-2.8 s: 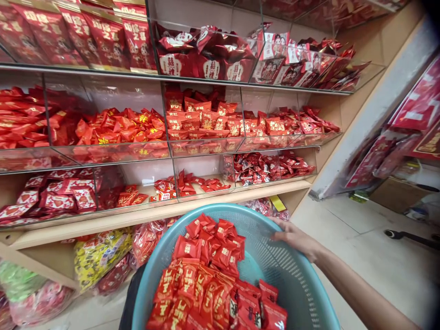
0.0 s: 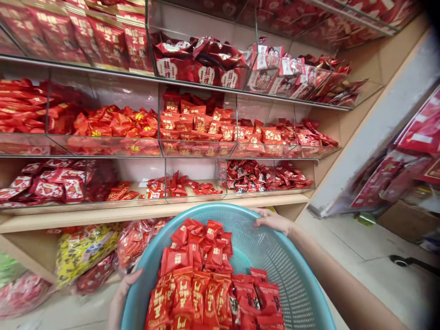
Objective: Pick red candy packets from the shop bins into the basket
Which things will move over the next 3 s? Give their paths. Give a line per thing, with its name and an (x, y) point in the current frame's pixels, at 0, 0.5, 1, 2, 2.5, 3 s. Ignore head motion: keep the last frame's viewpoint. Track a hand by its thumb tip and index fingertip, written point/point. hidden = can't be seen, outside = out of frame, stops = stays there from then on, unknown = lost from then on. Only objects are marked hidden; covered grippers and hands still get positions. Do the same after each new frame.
teal plastic basket: (225, 280) (228, 267) (223, 255) (222, 263) (222, 267) hidden
right hand: (257, 227)/(242, 211) (261, 231)/(248, 215) (257, 184)/(257, 182) (236, 188)/(245, 176) (239, 185)/(239, 182) unknown

